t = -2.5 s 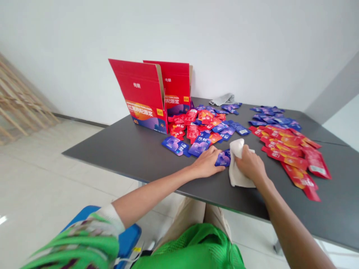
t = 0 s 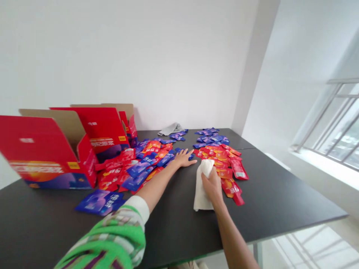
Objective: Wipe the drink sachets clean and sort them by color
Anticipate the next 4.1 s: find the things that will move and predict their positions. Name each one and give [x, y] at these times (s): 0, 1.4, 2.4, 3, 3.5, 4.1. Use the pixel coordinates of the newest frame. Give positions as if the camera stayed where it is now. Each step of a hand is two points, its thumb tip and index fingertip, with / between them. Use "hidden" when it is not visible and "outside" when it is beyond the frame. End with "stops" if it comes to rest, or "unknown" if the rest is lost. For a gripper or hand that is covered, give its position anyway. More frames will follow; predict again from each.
white cloth: [203, 187] [191, 194] [201, 194] [202, 197] stops
blue drink sachet: [190, 156] [181, 203] [182, 198] [133, 165] [130, 171] [130, 171]
blue drink sachet: [100, 202] [100, 202] [100, 202] [100, 202] [111, 204] [136, 186]
left hand: [194, 161]/[193, 152] [177, 191]/[180, 191] [175, 187]/[175, 182] [138, 161]/[134, 155] [120, 199]/[112, 181] [146, 186]/[140, 167]
right hand: [205, 175]/[208, 167] [186, 187]/[188, 180] [203, 185]/[204, 181] [204, 185]/[206, 180] [203, 186]/[205, 184] [202, 190]/[204, 185]

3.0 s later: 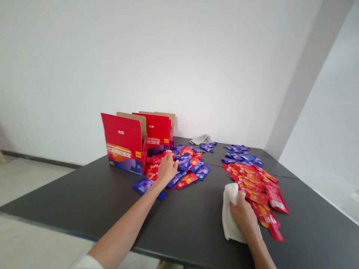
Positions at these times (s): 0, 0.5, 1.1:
blue drink sachet: [146, 186] [156, 191] [174, 182]
left hand: [178, 161]/[175, 155] [161, 189]/[157, 172] [180, 185]/[176, 167]

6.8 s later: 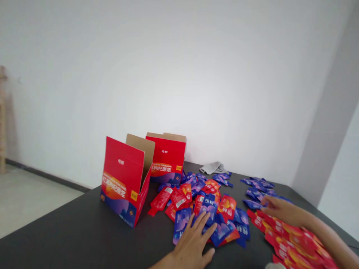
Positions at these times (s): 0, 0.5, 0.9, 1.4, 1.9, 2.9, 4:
white cloth: [275, 266] [275, 266] [275, 266] [275, 266] [275, 266] outside outside
blue drink sachet: [222, 179] [222, 179] [230, 192] [249, 193] outside outside hidden
left hand: [212, 256]/[218, 224] [208, 236]/[216, 227] [209, 244]/[217, 225] [222, 243]/[226, 225] outside outside [269, 258]/[264, 226]
right hand: [259, 202]/[258, 203] [225, 186]/[227, 182] [228, 190]/[229, 187] [264, 193]/[260, 195] outside outside outside

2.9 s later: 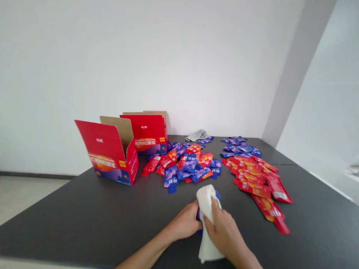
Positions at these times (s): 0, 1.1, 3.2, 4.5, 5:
white cloth: [208, 223] [266, 197] hidden hidden hidden
left hand: [207, 226]/[212, 211] [225, 179]/[224, 163] [211, 173]/[214, 162] [220, 154]/[221, 150] [203, 217]/[205, 202]
right hand: [210, 216]/[211, 200] [271, 194]/[270, 189] unknown

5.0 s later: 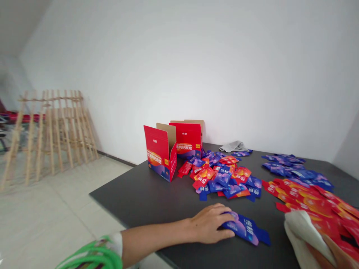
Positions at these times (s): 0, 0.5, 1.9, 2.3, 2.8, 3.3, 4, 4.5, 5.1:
white cloth: hidden [258, 222] hidden [272, 230] [288, 239] [280, 225] [280, 225] [280, 225] [279, 242]
blue drink sachet: [245, 228] [234, 225] [237, 208] [229, 172] [229, 172] [229, 172] [229, 172] hidden hidden
red drink sachet: hidden hidden hidden hidden hidden [316, 207] [323, 199] [236, 234] [238, 229]
left hand: [235, 239]/[238, 222] [234, 244]/[231, 212] [227, 207]/[226, 200] [217, 169]/[214, 158] [216, 190]/[216, 178] [216, 192]/[219, 179] [222, 198]/[226, 184] [234, 228]/[225, 231] [227, 236]/[230, 221]

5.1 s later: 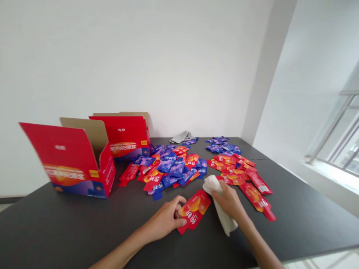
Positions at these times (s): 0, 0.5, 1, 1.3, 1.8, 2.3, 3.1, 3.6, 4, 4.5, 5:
white cloth: [221, 203] [195, 226] [208, 206] [203, 219] [205, 216] [204, 214] [200, 236] [212, 214] [221, 205] [226, 212] [243, 210]
red drink sachet: [194, 211] [195, 210] [193, 213] [191, 215] [193, 214] [192, 213] [198, 210] [195, 212] [196, 206] [171, 159] [190, 159]
left hand: [185, 223]/[186, 207] [183, 222]/[183, 218] [184, 221]/[183, 220] [184, 220]/[180, 225] [184, 220]/[180, 224] [184, 220]/[180, 224] [184, 220]/[179, 225] [185, 219]/[181, 224] [182, 210]/[179, 216] [165, 162]/[163, 157] [168, 188]/[169, 178]
right hand: [212, 194]/[214, 188] [193, 206]/[193, 200] [201, 202]/[201, 196] [198, 208]/[198, 201] [202, 206]/[202, 198] [200, 202]/[201, 197] [201, 211]/[199, 204] [204, 211]/[202, 204] [219, 194]/[220, 192] [219, 197]/[220, 197] [226, 188]/[231, 186]

